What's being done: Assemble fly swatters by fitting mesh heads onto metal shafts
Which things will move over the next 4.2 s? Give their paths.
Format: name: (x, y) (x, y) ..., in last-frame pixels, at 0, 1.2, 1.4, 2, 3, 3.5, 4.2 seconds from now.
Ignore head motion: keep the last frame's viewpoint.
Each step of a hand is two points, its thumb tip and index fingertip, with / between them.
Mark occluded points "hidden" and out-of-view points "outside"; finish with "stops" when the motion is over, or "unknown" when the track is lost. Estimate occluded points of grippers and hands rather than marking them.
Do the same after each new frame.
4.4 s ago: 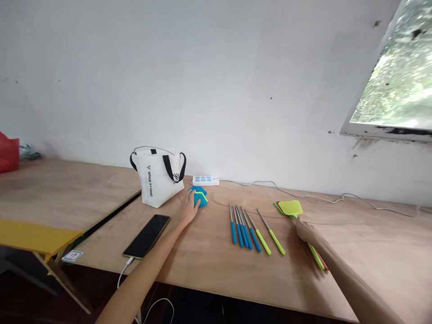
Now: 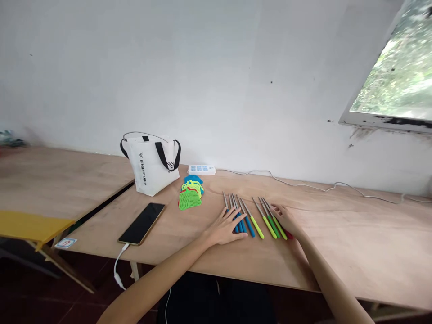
bunch of shafts with yellow, green and red grips: (274, 220) (257, 217) stops
left hand: (249, 238)/(248, 216) (260, 235)/(258, 220) (260, 235)/(256, 223) stops
right hand: (271, 208)/(270, 206) (263, 230)/(259, 223) (262, 230)/(260, 224) (262, 232)/(264, 235) (261, 228)/(260, 232) stops

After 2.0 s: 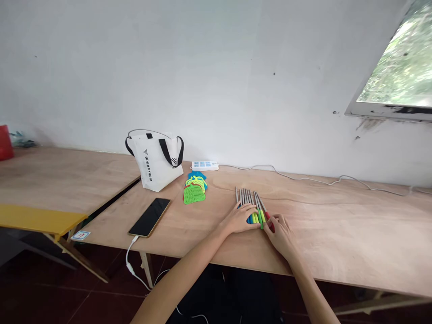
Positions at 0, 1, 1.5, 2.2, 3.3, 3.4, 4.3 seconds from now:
left hand: (262, 227)/(260, 216) (262, 228)/(261, 215) (262, 227)/(261, 217) (261, 228)/(260, 217) (260, 220)/(257, 209) (256, 213)/(255, 206) (245, 208)/(242, 205)
right hand: (265, 224)/(267, 227) (264, 220)/(263, 224) (264, 220)/(263, 223) (263, 220)/(262, 221) (269, 220)/(264, 213) (269, 220)/(264, 213) (260, 213)/(259, 206)

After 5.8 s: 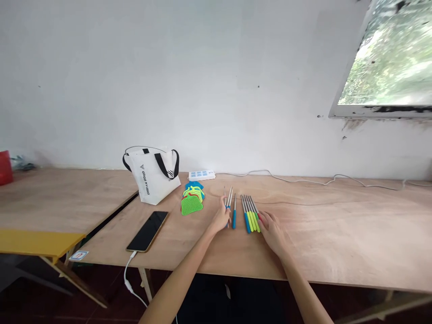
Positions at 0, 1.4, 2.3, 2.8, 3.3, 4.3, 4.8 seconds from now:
bunch of metal shafts for blue grips: (227, 207) (253, 195) (236, 217) (228, 219) (232, 215) (231, 213) (238, 207)
left hand: (230, 209)/(228, 198) (233, 207)/(233, 211) (241, 220)/(243, 231) (238, 227)/(238, 218) (241, 227)/(241, 235) unknown
right hand: (259, 220)/(257, 211) (254, 180)/(250, 186) (237, 196)/(235, 197) (226, 208)/(223, 201) (232, 203)/(229, 205) (226, 184)/(228, 193) (239, 184)/(239, 187)

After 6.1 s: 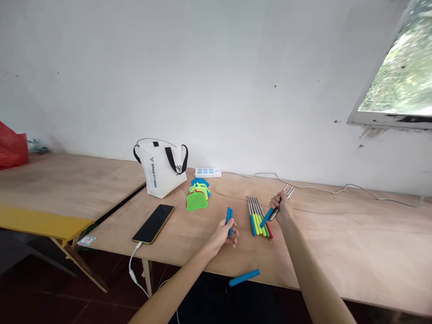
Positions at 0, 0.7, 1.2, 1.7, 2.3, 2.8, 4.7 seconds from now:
bunch of metal shafts for blue grips: (280, 202) (275, 218) (269, 212) (245, 213) (240, 206) (252, 207) (216, 205)
bunch of blue grips: (229, 221) (231, 223) (232, 225) (228, 202) (232, 209) hidden (244, 212)
right hand: (280, 188)/(274, 188) (273, 201)/(269, 209) (264, 195)/(263, 204) (230, 202)/(233, 205) (238, 208)/(232, 207) (243, 205)/(240, 204) (220, 201)/(218, 199)

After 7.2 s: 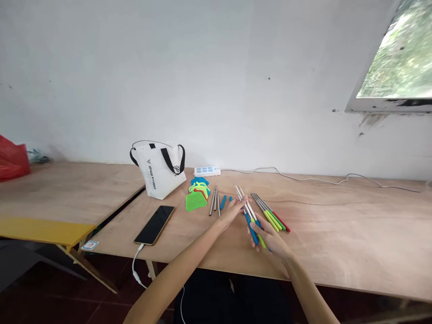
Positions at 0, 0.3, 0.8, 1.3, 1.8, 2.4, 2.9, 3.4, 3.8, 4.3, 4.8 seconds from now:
bunch of shafts with blue and yellow grips: (250, 221) (248, 217) (243, 219) (247, 223) (235, 229) (237, 228) (243, 230) (234, 225) (231, 228) (229, 227) (226, 228)
left hand: (245, 198)/(249, 201) (253, 205)/(259, 208) (243, 192)/(250, 200) (256, 205)/(257, 216) (237, 189)/(236, 205) (239, 189)/(237, 202) (244, 191)/(242, 202) (230, 180)/(228, 192) (220, 183)/(225, 197) (217, 180)/(220, 193) (209, 178)/(214, 191)
right hand: (250, 223)/(243, 217) (247, 225)/(242, 215) (243, 229)/(235, 233) (243, 235)/(242, 240) (234, 230)/(234, 239) (236, 228)/(234, 239) (241, 232)/(240, 244) (237, 234)/(235, 243) (231, 228)/(231, 242) (233, 240)/(237, 258) (234, 246)/(237, 264)

